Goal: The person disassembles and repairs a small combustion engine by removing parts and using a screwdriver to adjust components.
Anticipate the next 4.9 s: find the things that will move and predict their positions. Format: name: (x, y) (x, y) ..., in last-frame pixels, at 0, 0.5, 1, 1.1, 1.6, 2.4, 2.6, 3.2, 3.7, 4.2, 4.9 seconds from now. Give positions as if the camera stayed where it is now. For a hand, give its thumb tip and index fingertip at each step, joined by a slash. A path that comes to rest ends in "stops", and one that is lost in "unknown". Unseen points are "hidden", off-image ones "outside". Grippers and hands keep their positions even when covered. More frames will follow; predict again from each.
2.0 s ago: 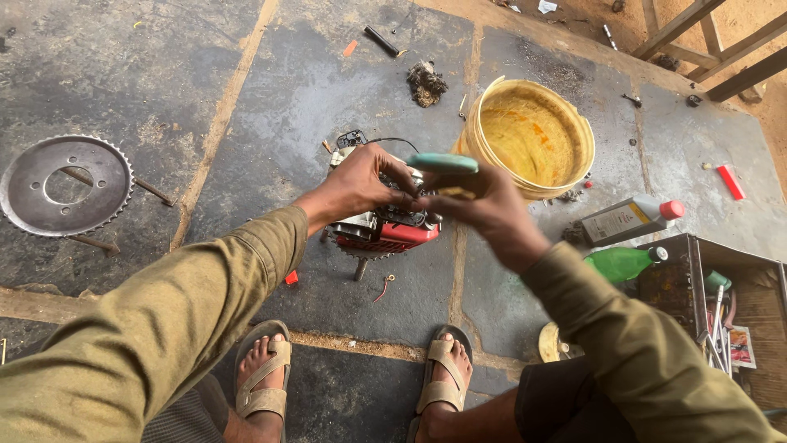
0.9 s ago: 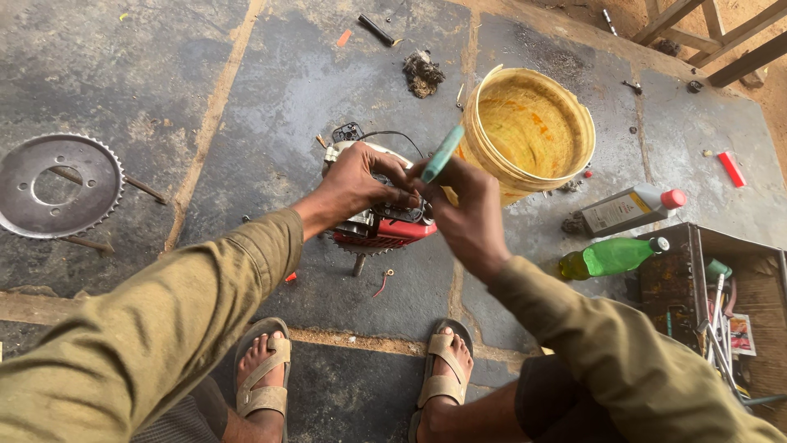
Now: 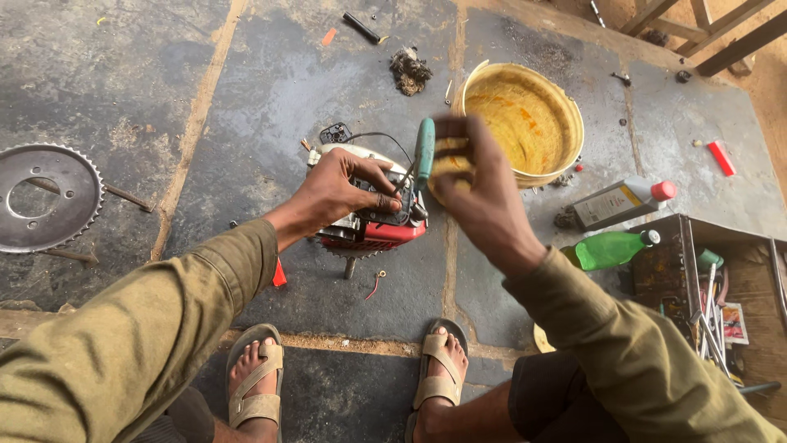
green T-handle screwdriver: (423, 156) (414, 158) (402, 171) (402, 176) (409, 176) (405, 144) (416, 137) (413, 144) (421, 152) (411, 149) (411, 157)
left hand: (395, 208)/(395, 199) (394, 207)/(396, 196) (389, 216)/(390, 209) (388, 212)/(389, 209) (386, 209)/(391, 205) (382, 189)/(386, 182) (394, 190)/(396, 184) (397, 210)/(412, 173) (400, 204)/(406, 196) (389, 211)/(413, 160) (396, 214)/(415, 193)
right hand: (449, 172)/(431, 120) (399, 174)/(408, 171) (405, 190)/(411, 171) (403, 188)/(415, 170) (411, 186)/(420, 175) (386, 173)/(402, 155) (406, 162)/(412, 160) (419, 164)/(424, 161) (423, 160)/(451, 110) (422, 155)/(412, 123) (422, 162)/(409, 136)

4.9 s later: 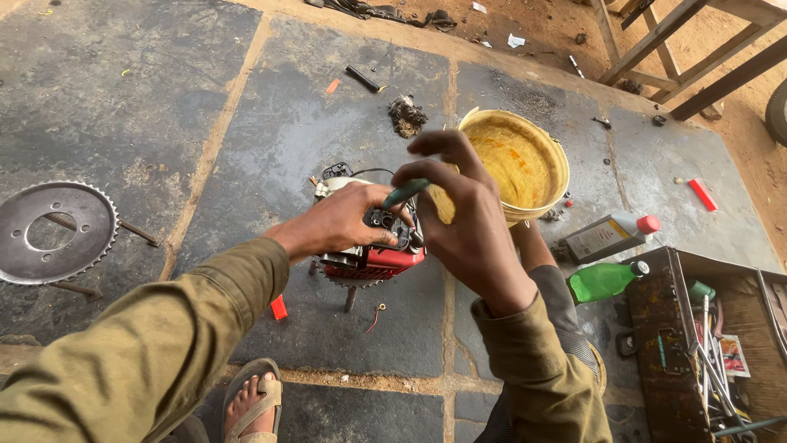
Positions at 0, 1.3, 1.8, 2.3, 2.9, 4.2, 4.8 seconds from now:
left hand: (392, 247)/(410, 226) (402, 213)/(405, 211) (392, 213)/(410, 220) (399, 216)/(402, 215) (392, 214)/(407, 218) (395, 224)/(397, 215) (398, 221)/(400, 214)
right hand: (413, 199)/(400, 176) (415, 195)/(410, 174) (400, 205)/(403, 173) (411, 180)/(413, 160) (422, 191)/(397, 187) (426, 167)/(412, 152) (439, 186)/(413, 177)

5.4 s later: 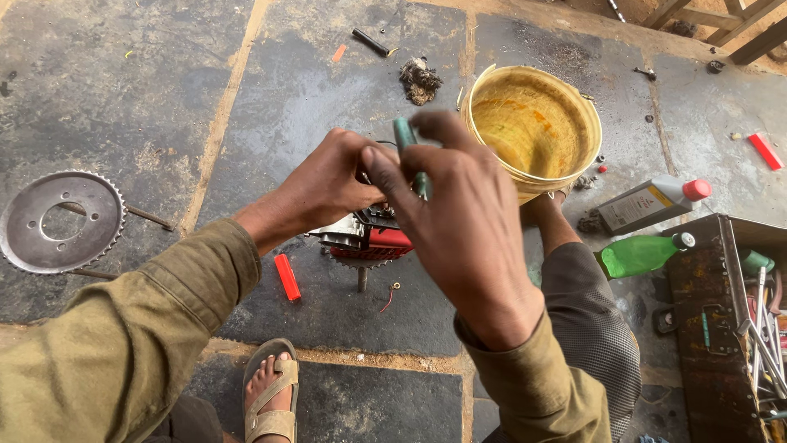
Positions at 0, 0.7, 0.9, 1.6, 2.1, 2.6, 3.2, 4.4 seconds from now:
green T-handle screwdriver: (411, 156) (406, 168) (407, 152) (415, 157) (417, 161) (400, 168) (408, 169) (402, 163)
left hand: (398, 192)/(399, 189) (396, 196)/(399, 197) (384, 190)/(399, 195) (396, 197)/(411, 197) (391, 194)/(404, 196) (387, 195)/(397, 195) (375, 192)/(388, 194) (385, 193)/(401, 199)
right hand: (369, 164)/(398, 170) (412, 161)/(401, 162) (389, 159)/(435, 145) (394, 161)/(429, 136) (402, 144)/(424, 135) (401, 146)/(414, 136) (396, 160)/(426, 127) (420, 168)/(400, 154)

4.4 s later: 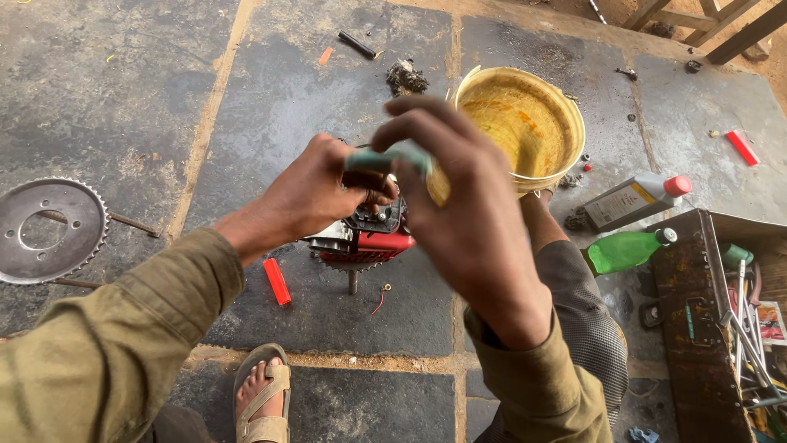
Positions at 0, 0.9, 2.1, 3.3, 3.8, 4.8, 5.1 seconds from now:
green T-handle screwdriver: (385, 164) (389, 167) (371, 121) (394, 134) (381, 135) (375, 143) (389, 157)
left hand: (369, 194)/(385, 200) (385, 196)/(392, 191) (385, 161)/(382, 157) (383, 176)/(387, 170) (380, 266)/(373, 162) (377, 249)/(388, 172) (378, 249)/(387, 179)
right hand: (402, 170)/(381, 156) (422, 202)/(418, 180) (404, 206)/(397, 188) (395, 149)/(396, 104) (374, 144)/(391, 130) (399, 140)/(397, 138) (401, 148)/(383, 150)

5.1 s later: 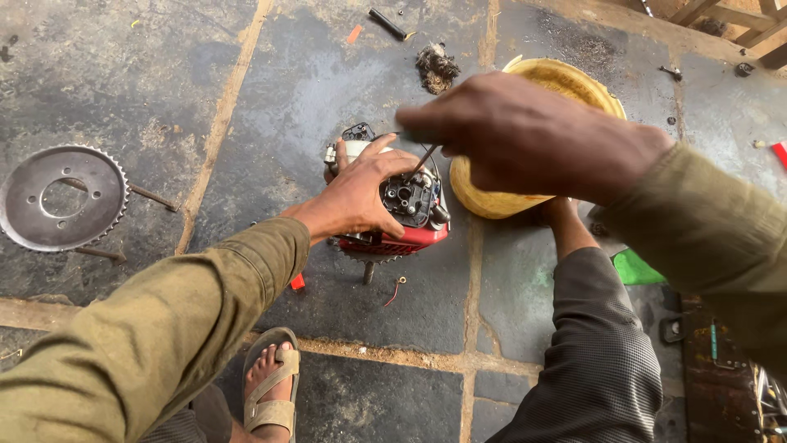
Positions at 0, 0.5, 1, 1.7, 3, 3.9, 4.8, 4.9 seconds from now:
green T-handle screwdriver: (429, 148) (422, 130) (422, 130) (410, 63) outside (514, 182) (521, 232) (517, 226)
left hand: (403, 242)/(418, 169) (399, 245)/(425, 177) (403, 252)/(426, 172) (423, 222)/(419, 189) (419, 254)/(424, 157) (406, 246)/(418, 173) (450, 182)/(473, 156) (452, 176)/(467, 156)
right hand: (446, 140)/(427, 141) (452, 149)/(497, 126) (456, 166)/(457, 158) (421, 124)/(419, 102) (430, 147)/(433, 138) (437, 188)/(437, 182) (413, 228)/(429, 167) (408, 241)/(430, 167)

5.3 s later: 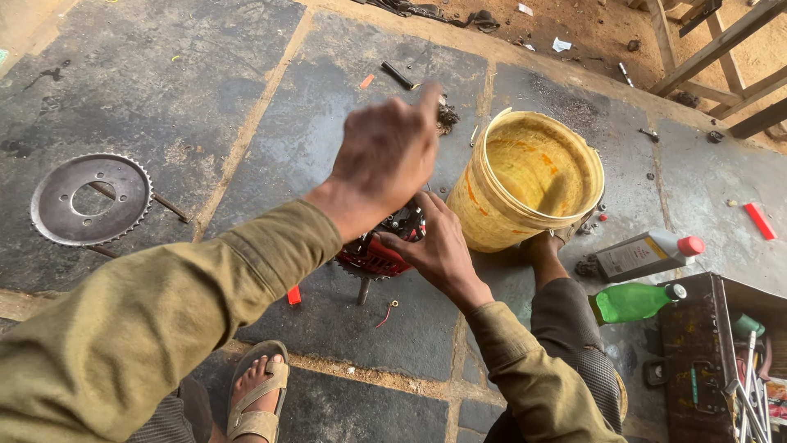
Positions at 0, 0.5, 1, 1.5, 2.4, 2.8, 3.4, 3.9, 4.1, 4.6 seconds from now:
green T-handle screwdriver: (425, 161) (412, 147) (406, 165) (428, 167) (423, 152) (419, 141) (442, 178) (442, 161) (440, 157) (431, 132)
left hand: (441, 133)/(431, 122) (434, 169)/(400, 141) (403, 141)/(430, 129) (425, 120)/(442, 105) (406, 152)/(442, 140) (439, 136)/(438, 117) (430, 195)/(467, 155) (456, 166)/(424, 174) (448, 169)/(426, 165) (443, 148)/(445, 137)
right hand: (379, 239)/(404, 196) (380, 239)/(407, 192) (380, 239)/(407, 191) (380, 237)/(411, 190) (382, 237)/(407, 191) (383, 240)/(410, 195) (390, 243)/(415, 198) (388, 245)/(412, 198) (388, 246)/(418, 212) (387, 245)/(410, 199)

